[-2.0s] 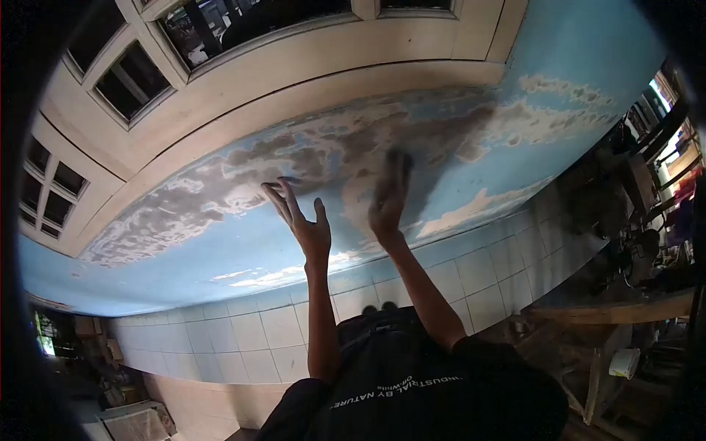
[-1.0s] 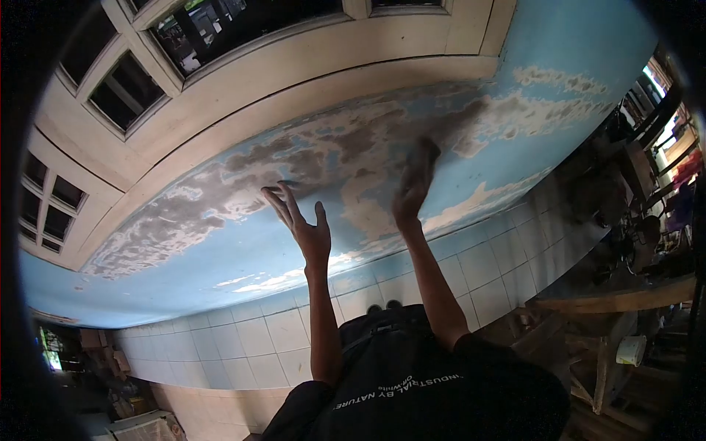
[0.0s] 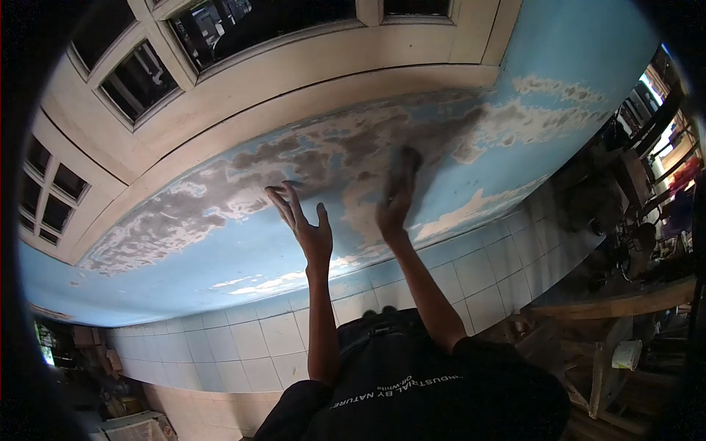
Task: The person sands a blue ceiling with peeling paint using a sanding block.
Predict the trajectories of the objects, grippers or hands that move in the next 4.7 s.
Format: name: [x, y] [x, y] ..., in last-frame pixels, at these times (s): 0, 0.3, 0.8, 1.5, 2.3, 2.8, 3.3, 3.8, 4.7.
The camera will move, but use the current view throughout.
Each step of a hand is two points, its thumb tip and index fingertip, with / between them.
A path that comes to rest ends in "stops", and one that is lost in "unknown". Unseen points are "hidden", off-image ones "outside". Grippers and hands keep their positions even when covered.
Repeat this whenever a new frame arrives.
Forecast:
dark sanding block: [407, 161] [429, 156] [425, 159] [423, 158] [427, 158] [426, 158] [405, 166] [399, 171] [429, 163]
right hand: [394, 177]/[402, 153] [405, 171]/[412, 148] [403, 173]/[415, 154] [395, 176]/[401, 152] [404, 174]/[411, 151] [410, 172]/[417, 149] [397, 180]/[404, 158] [394, 184]/[400, 162] [407, 177]/[419, 155]

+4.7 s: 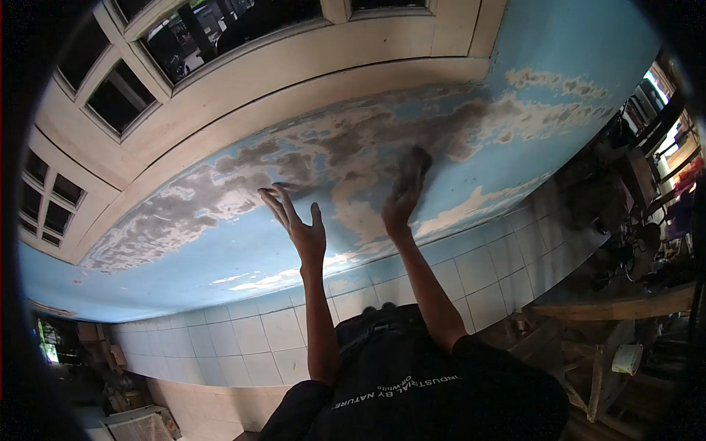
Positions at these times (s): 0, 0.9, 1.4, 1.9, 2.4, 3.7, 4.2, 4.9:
dark sanding block: [418, 162] [425, 158] [413, 160] [399, 165] [406, 160] [429, 152] [426, 151] [420, 158]
right hand: [395, 177]/[408, 154] [399, 173]/[410, 160] [390, 177]/[403, 163] [379, 181]/[394, 162] [387, 175]/[405, 156] [403, 167]/[420, 153] [401, 171]/[415, 153] [395, 171]/[414, 150]

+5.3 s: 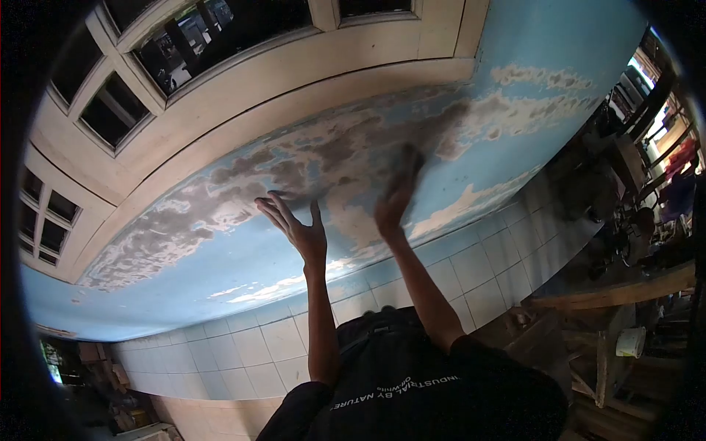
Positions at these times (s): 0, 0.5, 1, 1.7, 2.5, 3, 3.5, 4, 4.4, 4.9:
dark sanding block: [410, 160] [407, 162] [400, 166] [404, 160] [404, 163] [392, 168] [412, 156] [411, 159] [410, 161] [393, 166]
right hand: [389, 174]/[401, 151] [380, 181]/[384, 158] [382, 182]/[391, 159] [382, 178]/[394, 155] [386, 179]/[399, 159] [380, 184]/[387, 159] [385, 176]/[399, 155] [389, 176]/[401, 157] [391, 178]/[401, 156] [385, 182]/[394, 159]

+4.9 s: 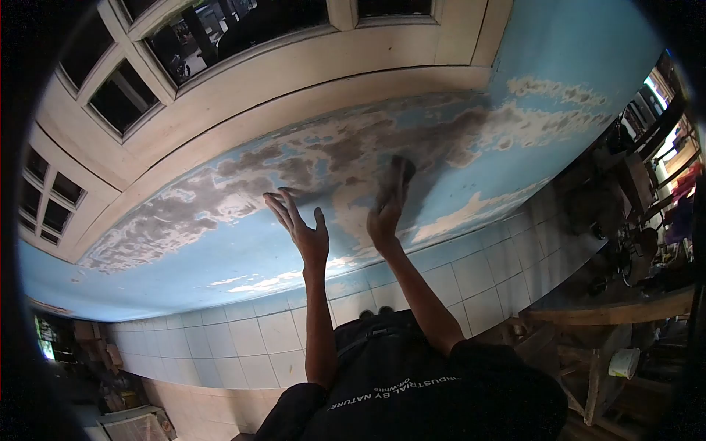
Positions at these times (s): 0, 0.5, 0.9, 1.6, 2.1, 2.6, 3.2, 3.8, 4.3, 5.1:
dark sanding block: [402, 170] [397, 171] [386, 175] [386, 174] [376, 174] [400, 169] [413, 164] [410, 167] [422, 162] [415, 165]
right hand: [393, 185]/[404, 163] [384, 188]/[392, 164] [378, 188]/[385, 164] [371, 189]/[379, 165] [366, 190]/[370, 165] [380, 186]/[392, 162] [389, 180]/[405, 160] [388, 182]/[405, 162] [396, 179]/[413, 162] [395, 181]/[408, 158]

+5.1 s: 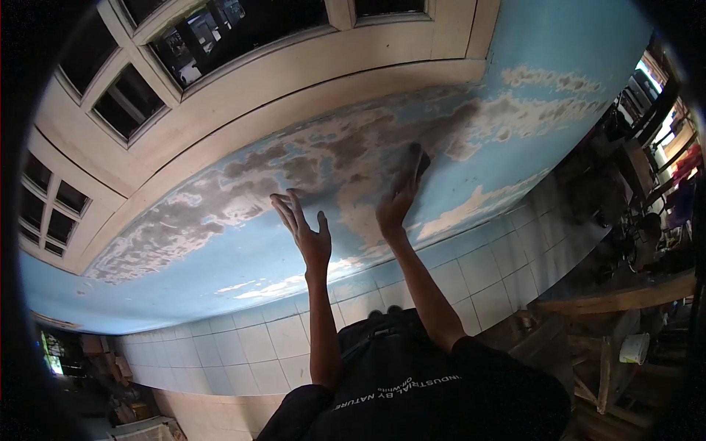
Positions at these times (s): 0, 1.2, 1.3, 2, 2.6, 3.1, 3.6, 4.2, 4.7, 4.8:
dark sanding block: [417, 160] [403, 176] [413, 166] [399, 184] [413, 171] [426, 159] [420, 165] [403, 182] [401, 182] [411, 172]
right hand: [399, 176]/[410, 153] [387, 187]/[399, 165] [392, 181]/[406, 159] [387, 193]/[395, 171] [396, 182]/[407, 160] [406, 174]/[419, 154] [400, 179]/[413, 158] [391, 192]/[401, 171] [391, 190]/[402, 168] [396, 185]/[407, 164]

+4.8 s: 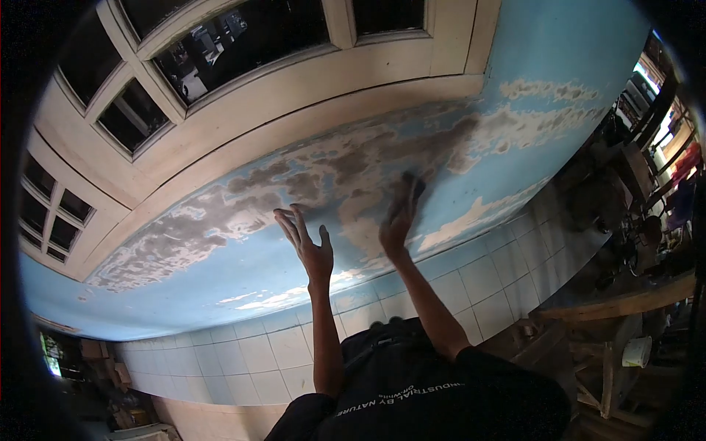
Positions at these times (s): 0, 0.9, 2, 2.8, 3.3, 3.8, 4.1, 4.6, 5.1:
dark sanding block: [411, 186] [409, 185] [428, 166] [408, 169] [384, 190] [380, 194] [380, 191] [383, 202] [390, 187]
right hand: [396, 199]/[407, 178] [395, 197]/[404, 174] [407, 184]/[420, 164] [386, 190]/[398, 166] [367, 206]/[372, 183] [366, 209]/[369, 187] [365, 207]/[369, 184] [369, 213]/[371, 192] [378, 201]/[378, 180]

